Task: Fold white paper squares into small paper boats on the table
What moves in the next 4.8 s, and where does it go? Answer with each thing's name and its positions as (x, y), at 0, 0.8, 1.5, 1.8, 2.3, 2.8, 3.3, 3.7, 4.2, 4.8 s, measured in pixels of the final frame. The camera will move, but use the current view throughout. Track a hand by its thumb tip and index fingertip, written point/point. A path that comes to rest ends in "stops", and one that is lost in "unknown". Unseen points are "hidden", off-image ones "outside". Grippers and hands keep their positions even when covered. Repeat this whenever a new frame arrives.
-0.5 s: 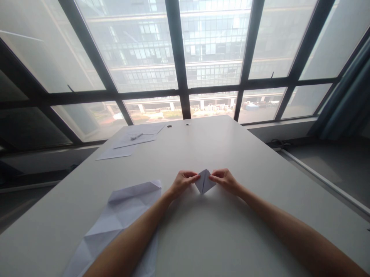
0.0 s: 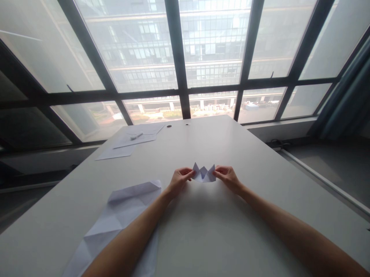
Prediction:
white paper boat: (203, 175) (201, 167) (200, 173) (208, 184) (209, 191) (211, 192) (211, 181) (207, 181) stops
left hand: (196, 171)/(197, 174) (188, 165)/(187, 165) (195, 170)/(193, 167) (202, 179)/(201, 175) (204, 182)/(202, 184) (200, 173)/(196, 184) (203, 175)/(203, 183) (203, 179)/(201, 186) (204, 182)/(201, 188) (205, 184)/(206, 175)
right hand: (213, 172)/(214, 177) (217, 168)/(216, 168) (213, 177)/(208, 172) (208, 182)/(210, 186) (207, 184)/(212, 190) (208, 187)/(214, 191) (210, 175)/(212, 182) (208, 176)/(208, 181) (209, 175)/(212, 181) (209, 174)/(211, 182)

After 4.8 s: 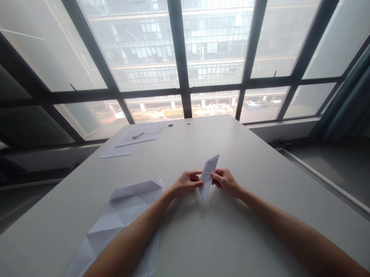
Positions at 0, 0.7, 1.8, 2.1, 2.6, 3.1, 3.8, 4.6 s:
white paper boat: (208, 178) (209, 178) (207, 185) (207, 185) (207, 184) (210, 181) (209, 175) (213, 168)
left hand: (206, 183)/(207, 174) (208, 182)/(208, 174) (207, 181)/(207, 176) (207, 182)/(206, 178) (204, 180)/(207, 175) (205, 177)/(206, 175) (193, 169)/(194, 165) (192, 170)/(193, 165)
right hand: (210, 174)/(212, 182) (208, 175)/(208, 178) (209, 179)/(216, 179) (210, 179)/(217, 179) (214, 179)/(215, 176) (213, 175)/(213, 172) (219, 165)/(218, 168) (214, 164)/(215, 167)

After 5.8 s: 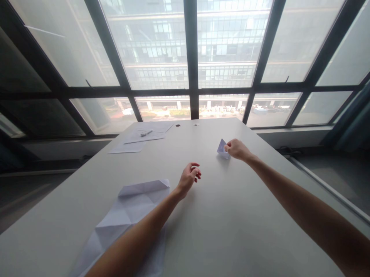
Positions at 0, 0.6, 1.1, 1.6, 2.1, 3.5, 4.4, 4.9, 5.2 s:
creased white paper sheet: (131, 223) (131, 223) (125, 253) (149, 230) (217, 208) (227, 220) (230, 213) stops
left hand: (199, 171)/(199, 167) (161, 205)/(165, 191) (158, 213)/(156, 192) (137, 202)/(139, 188) (175, 193)/(180, 189) (213, 173)/(215, 174) (217, 209)/(217, 187) stops
right hand: (225, 148)/(226, 153) (184, 201)/(184, 206) (165, 202)/(167, 200) (181, 187)/(179, 189) (231, 179)/(230, 182) (214, 206)/(209, 199) (229, 192)/(224, 183) (228, 195)/(224, 184) (228, 195)/(224, 184)

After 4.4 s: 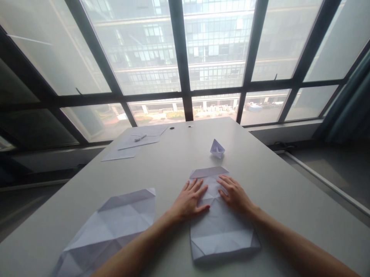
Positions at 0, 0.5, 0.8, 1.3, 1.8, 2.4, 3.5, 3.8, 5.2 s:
creased white paper sheet: (217, 210) (216, 210) (216, 209) (216, 208) (215, 207) (213, 207) stops
right hand: (219, 190)/(215, 182) (219, 193)/(215, 183) (219, 193)/(215, 183) (218, 192)/(215, 182) (218, 191)/(216, 183) (215, 194)/(212, 183) (217, 201)/(211, 182) (217, 201)/(211, 184) (218, 198)/(213, 186)

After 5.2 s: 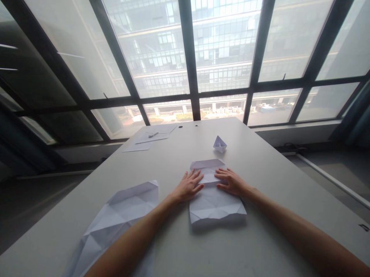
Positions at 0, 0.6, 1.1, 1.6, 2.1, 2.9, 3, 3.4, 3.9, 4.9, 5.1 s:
creased white paper sheet: (212, 189) (210, 174) (210, 178) (211, 186) (210, 188) (210, 188) (210, 188) (210, 188) (211, 190) (211, 196) (212, 196)
left hand: (204, 186)/(204, 175) (192, 170)/(193, 175) (198, 177)/(201, 171) (209, 196)/(212, 181) (210, 195)/(212, 177) (210, 195)/(211, 177) (210, 195)/(211, 177) (210, 196)/(212, 177) (209, 198)/(212, 178) (206, 194)/(214, 187) (208, 198)/(216, 186)
right hand: (217, 186)/(213, 175) (222, 171)/(222, 166) (222, 174)/(225, 164) (219, 181)/(212, 174) (209, 191)/(209, 175) (211, 189)/(212, 174) (211, 188)/(212, 174) (211, 188)/(212, 174) (215, 183)/(214, 169) (215, 186)/(211, 175) (216, 186)/(211, 175)

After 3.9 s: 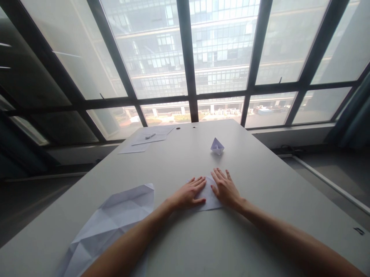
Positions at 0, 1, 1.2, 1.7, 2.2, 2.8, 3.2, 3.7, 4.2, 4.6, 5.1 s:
left hand: (206, 201)/(209, 181) (203, 198)/(211, 190) (206, 201)/(213, 189) (204, 193)/(208, 184) (200, 189)/(205, 179) (200, 187)/(203, 177) (199, 186)/(202, 184) (197, 179)/(198, 181) (195, 177)/(196, 169) (205, 194)/(210, 181) (207, 196)/(210, 180)
right hand: (212, 185)/(211, 172) (213, 189)/(208, 178) (213, 189)/(208, 178) (215, 184)/(214, 184) (215, 184)/(211, 183) (213, 185)/(211, 179) (214, 184)/(213, 182) (215, 179)/(213, 179) (217, 177)/(214, 172) (216, 181)/(212, 176) (207, 194)/(205, 178)

